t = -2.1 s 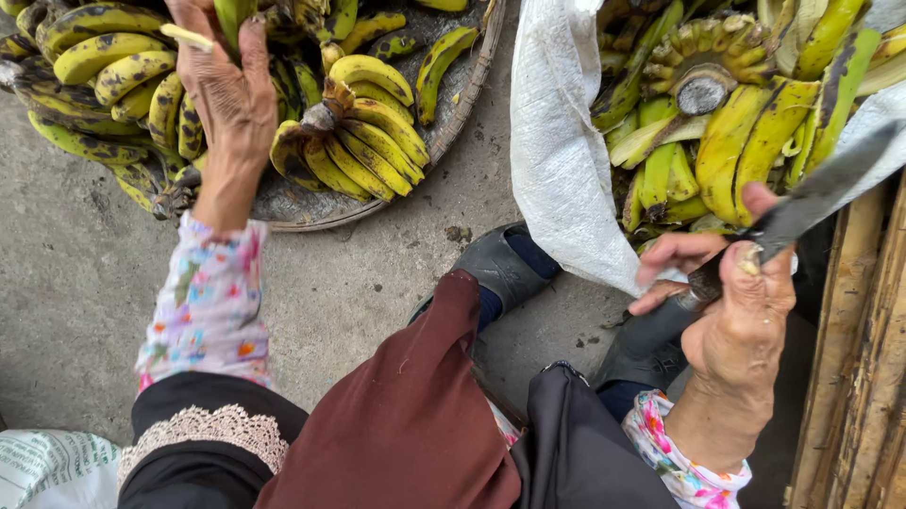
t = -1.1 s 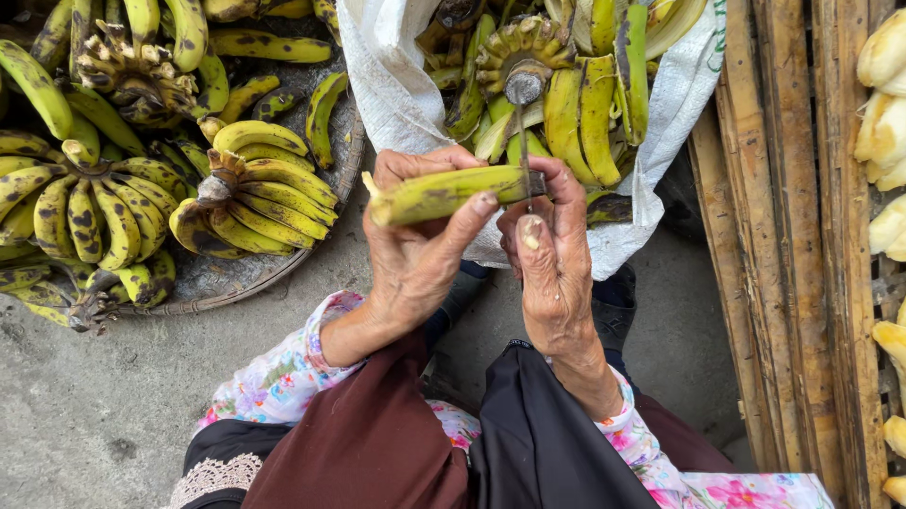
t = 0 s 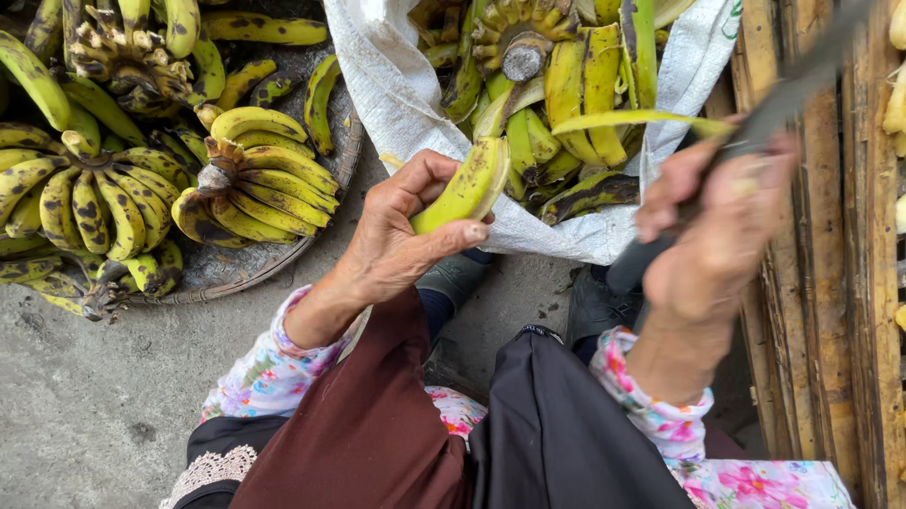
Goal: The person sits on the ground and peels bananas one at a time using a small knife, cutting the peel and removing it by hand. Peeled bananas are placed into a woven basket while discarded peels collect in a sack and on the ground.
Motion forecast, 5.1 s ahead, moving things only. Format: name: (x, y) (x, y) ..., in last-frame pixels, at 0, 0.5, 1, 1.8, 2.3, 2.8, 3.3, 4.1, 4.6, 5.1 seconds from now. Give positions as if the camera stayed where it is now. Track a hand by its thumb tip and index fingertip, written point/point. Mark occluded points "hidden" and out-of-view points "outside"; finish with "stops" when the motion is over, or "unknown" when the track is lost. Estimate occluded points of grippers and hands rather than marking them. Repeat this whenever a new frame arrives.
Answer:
knife with dark handle: (743, 141) (557, 192) (608, 208) (521, 199) (493, 231) (466, 210) (445, 169) (740, 211) hidden hidden
green-yellow banana: (464, 191) (498, 188) (500, 189) (397, 127) (403, 139) (456, 197) (463, 208) (647, 210) hidden hidden
large green banana peel: hidden hidden (542, 195) (573, 36) stops
left hand: (480, 222)/(483, 183) (467, 182)/(489, 168) (512, 215)/(490, 158) (323, 69)/(364, 72) (324, 81)/(364, 83) (397, 125)/(433, 133) (394, 142)/(453, 165) (552, 248)/(546, 140) unknown
right hand: (716, 178)/(706, 148) (504, 224)/(512, 194) (537, 218)/(551, 204) (548, 227)/(547, 190) (508, 256)/(504, 224) (497, 245)/(510, 215) (493, 240)/(503, 191) (629, 222)/(664, 169) unknown

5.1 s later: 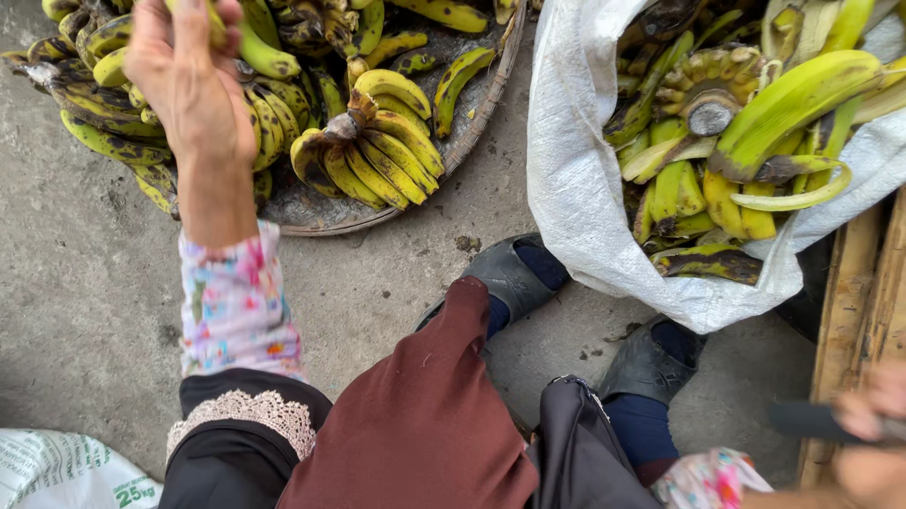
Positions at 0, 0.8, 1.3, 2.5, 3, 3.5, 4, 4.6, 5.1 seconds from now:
knife with dark handle: hidden (648, 234) (616, 254) (689, 216) (743, 252) (705, 258) (616, 268) (578, 247) (582, 219)
green-yellow banana: hidden (619, 225) (601, 242) (682, 211) (663, 239) (642, 177) (644, 176) (651, 218) (651, 254)
green banana peel: hidden hidden hidden hidden (674, 243) (716, 182) stops

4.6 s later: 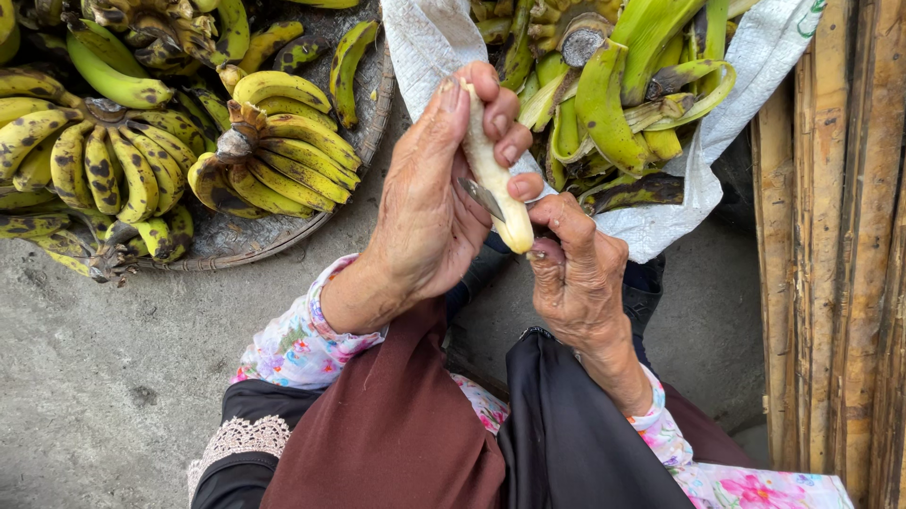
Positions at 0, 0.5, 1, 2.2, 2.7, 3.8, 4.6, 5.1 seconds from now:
knife with dark handle: (491, 205) (489, 176) (574, 186) (779, 389) (616, 198) (635, 152) (572, 151) (686, 151)
green-yellow banana: (491, 167) (514, 204) (517, 198) hidden hidden hidden hidden hidden
green banana: (110, 82) (110, 82) (110, 82) (46, 83) (354, 94) (473, 160) (550, 149) (538, 179)
left hand: (449, 91)/(484, 112) (457, 116)/(509, 136) (540, 164)/(541, 118) (8, 44)/outside (378, 129)/(345, 38) (509, 185)/(495, 124) (544, 185)/(551, 73) (557, 197)/(560, 88)
right hand: (528, 233)/(541, 203) (525, 213)/(551, 191) (567, 203)/(605, 182) (904, 324)/outside (618, 241)/(588, 174) (633, 221)/(604, 166) (566, 205)/(556, 160) (583, 187)/(592, 178)

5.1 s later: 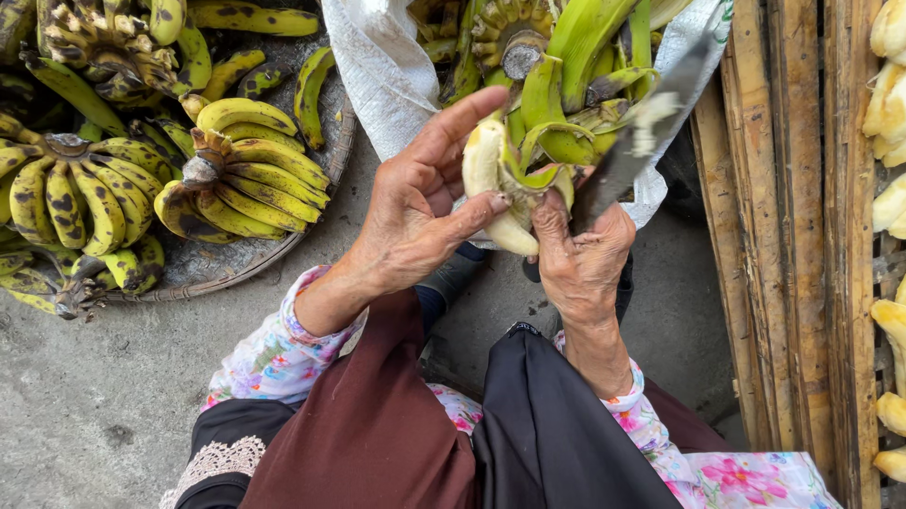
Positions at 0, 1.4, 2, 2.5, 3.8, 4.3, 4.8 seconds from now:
knife with dark handle: (630, 153) (432, 210) (420, 177) (411, 145) hidden (669, 205) (452, 203)
green banana: (491, 187) (404, 147) (447, 194) (448, 211) hidden hidden hidden
green banana: (76, 95) (76, 95) (76, 95) (76, 95) hidden (209, 81) (476, 184)
green banana peel: (538, 181) (457, 112) stops
left hand: (512, 202)/(505, 100) (345, 87)/(378, 73) (394, 121)/(437, 116) (362, 129)/(439, 163) unknown
right hand: (539, 191)/(548, 183) (483, 250)/(483, 219) (476, 230)/(490, 195) (474, 213)/(497, 168) unknown

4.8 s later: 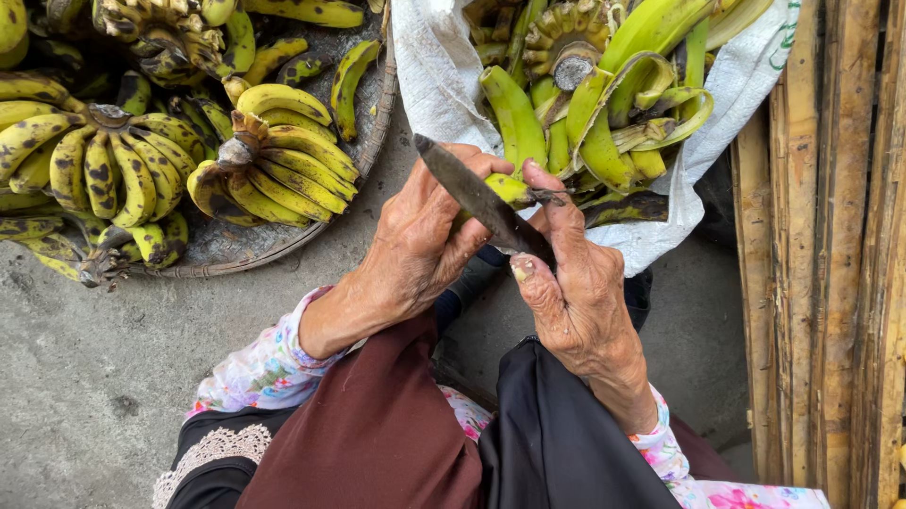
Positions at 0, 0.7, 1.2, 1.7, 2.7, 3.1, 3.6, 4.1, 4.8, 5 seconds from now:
knife with dark handle: (488, 209) (599, 170) (546, 120) (627, 125) (513, 220) (490, 219) (457, 190) (450, 133) (803, 353) (751, 326)
green banana: (507, 191) (444, 169) (512, 156) (533, 199) (422, 120) (428, 136) (471, 190) (477, 213) hidden hidden
green banana peel: hidden hidden hidden (571, 174) (592, 78) stops
left hand: (493, 222)/(500, 174) (471, 192)/(456, 154) (484, 151)/(490, 105) (541, 240)/(551, 152) (355, 49)/(409, 14) (370, 64)/(425, 39) (435, 118)/(480, 118) (505, 177)/(511, 150) (302, 92)/(264, 63) (194, 97)/(158, 72)
right hand: (521, 251)/(545, 164) (600, 249)/(578, 197) (531, 226)/(564, 151) (554, 192)/(552, 175) (542, 262)/(535, 221) (523, 263)/(526, 226) (513, 244)/(527, 217) (513, 223)/(539, 198) (902, 302)/(884, 242) unknown

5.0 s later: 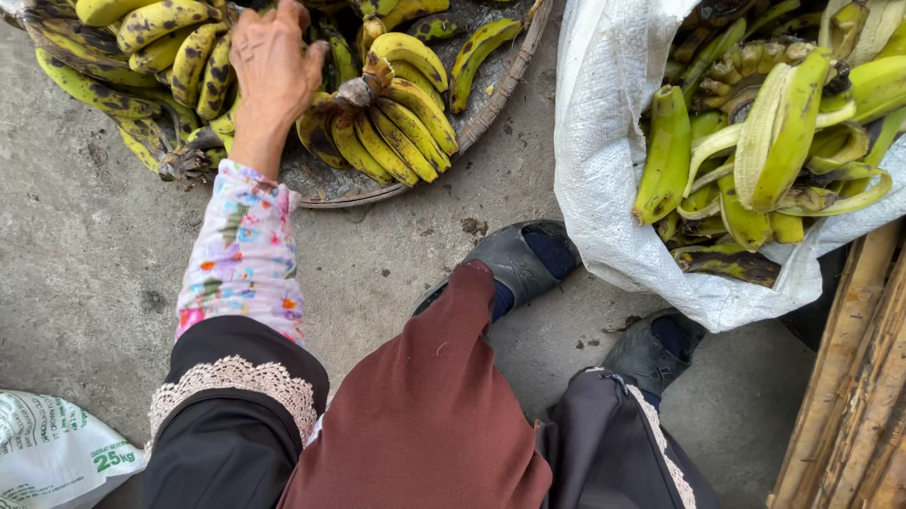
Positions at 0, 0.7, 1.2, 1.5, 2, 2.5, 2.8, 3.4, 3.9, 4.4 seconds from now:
knife with dark handle: (835, 421) (715, 298) (625, 205) (632, 189) (694, 232) outside (708, 191) (728, 205) (897, 231) outside
spotted yellow banana: hidden (317, 9) (652, 184) (661, 198) (665, 213) (528, 7) (644, 134) (642, 182) (652, 190) (642, 167)
yellow banana peel: hidden hidden hidden hidden hidden hidden hidden (681, 212) (708, 249) (744, 195)
left hand: (331, 28)/outside outside (611, 216)/(662, 156) (610, 218)/(649, 173) (641, 224)/(685, 180) outside (644, 138)/(655, 59) (666, 198)/(691, 115) (658, 246)/(697, 158) (649, 207)/(708, 90)

